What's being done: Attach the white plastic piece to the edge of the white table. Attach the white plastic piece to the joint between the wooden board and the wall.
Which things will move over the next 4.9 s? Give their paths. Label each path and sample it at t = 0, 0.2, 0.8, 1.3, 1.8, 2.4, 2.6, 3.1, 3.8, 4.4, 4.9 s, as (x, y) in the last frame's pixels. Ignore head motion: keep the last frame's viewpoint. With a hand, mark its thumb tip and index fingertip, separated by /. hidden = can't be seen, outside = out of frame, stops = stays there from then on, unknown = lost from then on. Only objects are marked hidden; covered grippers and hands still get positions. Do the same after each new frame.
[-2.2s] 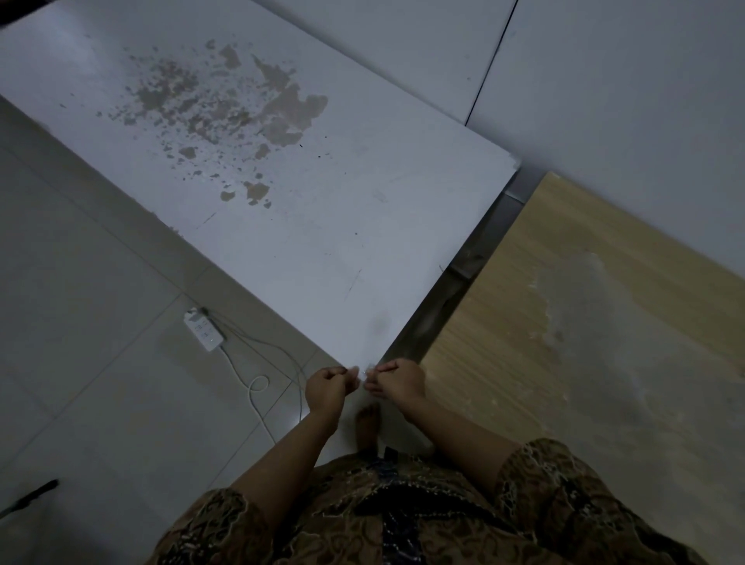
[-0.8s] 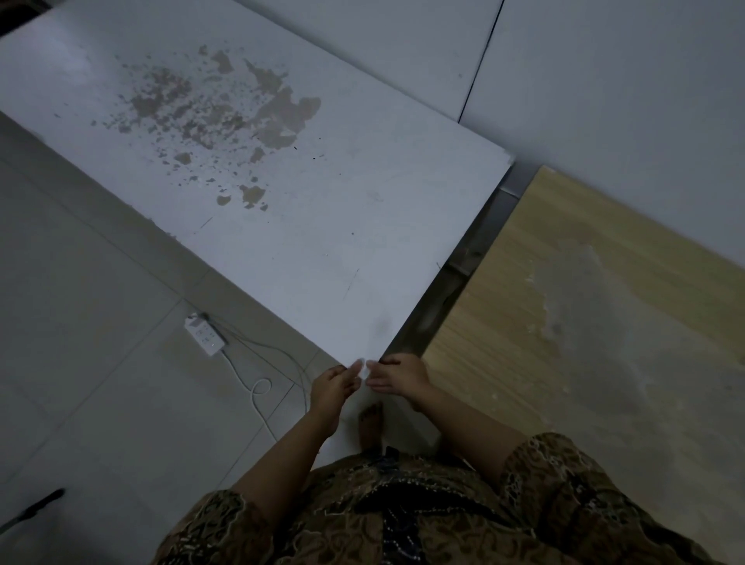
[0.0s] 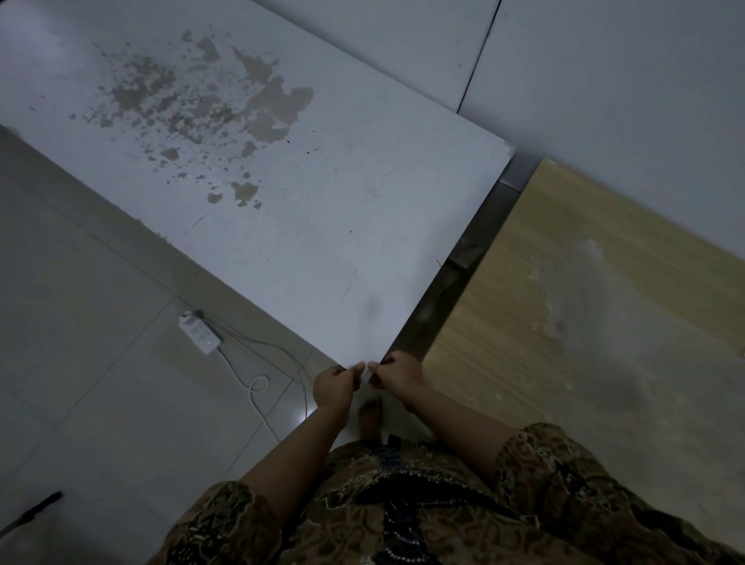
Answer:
clear L-shaped corner guard: hidden hidden hidden hidden hidden outside outside outside outside outside (737, 368)
left hand: (361, 364)/(359, 380) (364, 365)/(361, 378) (360, 359)/(359, 376) (362, 372)/(361, 384) (362, 370)/(359, 385) (366, 370)/(304, 344) (367, 352)/(325, 321) (547, 358)/(532, 318) (736, 422)/(725, 385) outside outside
right hand: (368, 364)/(376, 367) (368, 368)/(375, 371) (363, 383)/(375, 373) (363, 382)/(370, 372) (371, 369)/(374, 371) (380, 357)/(390, 351) (412, 346)/(413, 334) (602, 407)/(605, 388) (721, 506)/(728, 469) (703, 444)/(723, 415) (703, 446)/(725, 415)

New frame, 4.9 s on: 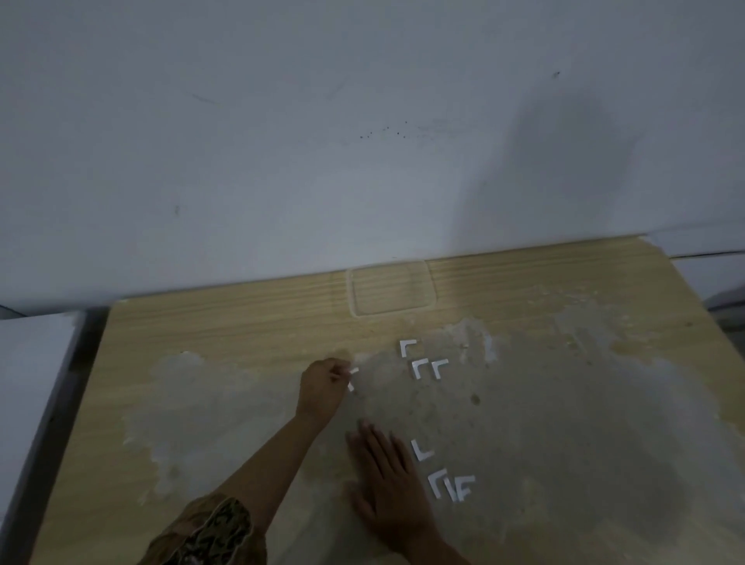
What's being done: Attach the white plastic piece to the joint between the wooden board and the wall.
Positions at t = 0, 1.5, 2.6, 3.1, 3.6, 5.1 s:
clear L-shaped corner guard: (353, 376) (328, 468) (320, 454) (173, 449) (54, 394) (126, 299)
left hand: (352, 371)/(354, 378) (302, 471)/(321, 443) (285, 475)/(299, 426) (124, 491)/(165, 503) (15, 414)/(22, 403) (106, 300)/(111, 296)
right hand: (349, 488)/(354, 437) (330, 517)/(329, 514) (335, 470)/(333, 452) (180, 483)/(188, 458) (49, 387)/(35, 392) (119, 335)/(131, 296)

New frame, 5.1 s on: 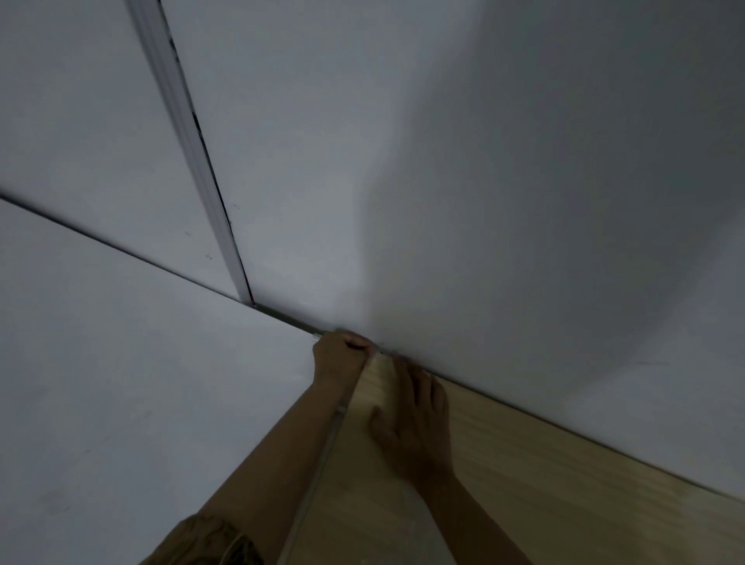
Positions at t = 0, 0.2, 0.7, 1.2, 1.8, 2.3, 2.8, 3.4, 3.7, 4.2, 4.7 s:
left hand: (368, 348)/(372, 345) (369, 348)/(371, 344) (369, 358)/(368, 360) (370, 355)/(377, 351) (368, 355)/(372, 347) (375, 353)/(375, 353) (375, 348)/(378, 347) (373, 357)/(375, 354) (373, 352)/(380, 351) (376, 351)/(379, 356) (375, 355)/(375, 362)
right hand: (375, 410)/(400, 361) (374, 409)/(394, 356) (371, 410)/(392, 359) (385, 402)/(394, 357) (387, 403)/(394, 359) (387, 401)/(394, 358) (393, 394)/(396, 360) (391, 354)/(424, 370) (391, 354)/(418, 366) (388, 354)/(416, 367) (392, 359)/(417, 368)

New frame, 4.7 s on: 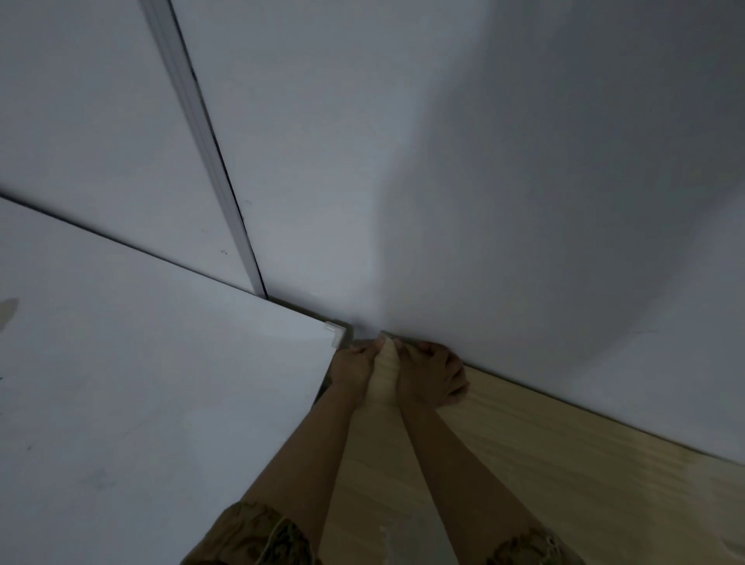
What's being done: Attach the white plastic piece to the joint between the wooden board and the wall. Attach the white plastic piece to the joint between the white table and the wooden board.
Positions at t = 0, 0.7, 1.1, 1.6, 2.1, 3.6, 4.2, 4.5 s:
left hand: (384, 340)/(385, 347) (451, 526)/(450, 500) outside outside outside outside outside outside
right hand: (401, 344)/(425, 351) outside outside outside outside outside outside outside

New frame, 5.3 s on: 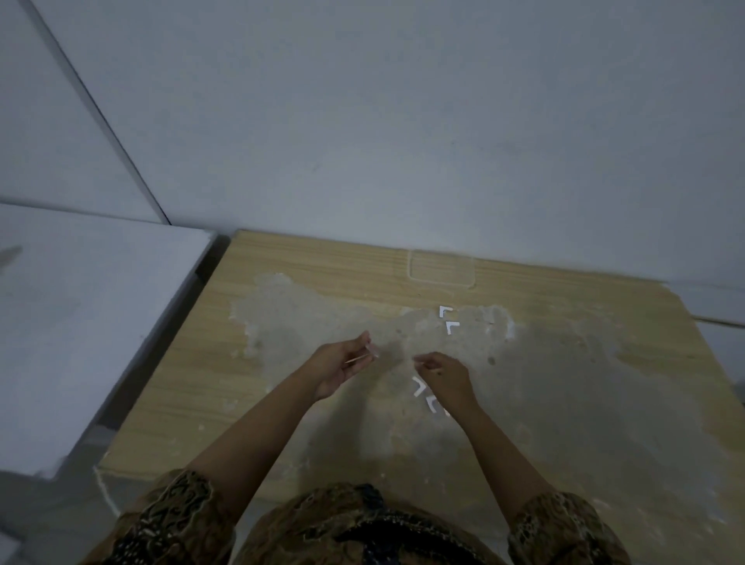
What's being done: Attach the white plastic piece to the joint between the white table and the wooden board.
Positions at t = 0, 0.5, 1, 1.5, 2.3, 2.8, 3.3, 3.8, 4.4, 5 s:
clear L-shaped corner guard: (372, 351) (327, 345) (199, 365) (86, 445) (90, 478) (94, 476) (94, 473) (96, 473) (103, 471) (102, 468)
left hand: (369, 336)/(375, 346) (320, 327)/(328, 336) (197, 372)/(199, 369) (81, 442)/(88, 439) (88, 479)/(88, 473) (94, 477)/(92, 473) (99, 470)/(93, 475) (108, 462)/(105, 466) (108, 467)/(119, 461) (114, 447)/(113, 456)
right hand: (418, 366)/(417, 362) (331, 347)/(333, 344) (212, 361)/(209, 359) (98, 458)/(111, 457) (99, 487)/(98, 490) (103, 486)/(105, 488) (101, 479)/(100, 484) stops

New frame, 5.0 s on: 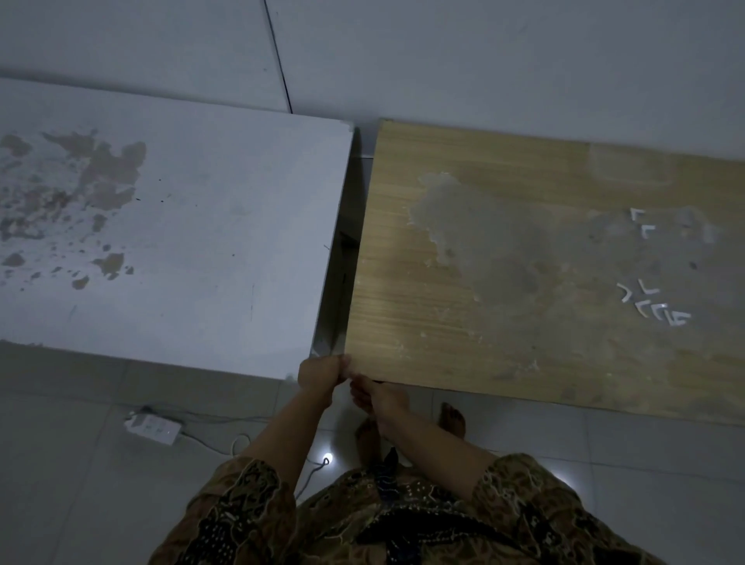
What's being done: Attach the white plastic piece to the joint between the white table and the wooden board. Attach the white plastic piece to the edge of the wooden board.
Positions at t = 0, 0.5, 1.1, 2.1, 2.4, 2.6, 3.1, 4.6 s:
clear L-shaped corner guard: (647, 231) (647, 231) (647, 231) (647, 231) (647, 231) (647, 231) (650, 230) (642, 267)
left hand: (338, 352)/(341, 361) (351, 352)/(349, 361) (342, 356)/(346, 362) (438, 293)/(441, 286) (510, 296)/(506, 282) (554, 287)/(532, 276) (569, 268)/(543, 248) (638, 268)/(644, 259)
right hand: (351, 376)/(355, 383) (349, 380)/(352, 381) (350, 377)/(352, 380) (501, 362)/(488, 366) (587, 351)/(573, 354) (617, 325)/(613, 323) (654, 239)/(656, 242) (649, 279)/(660, 280)

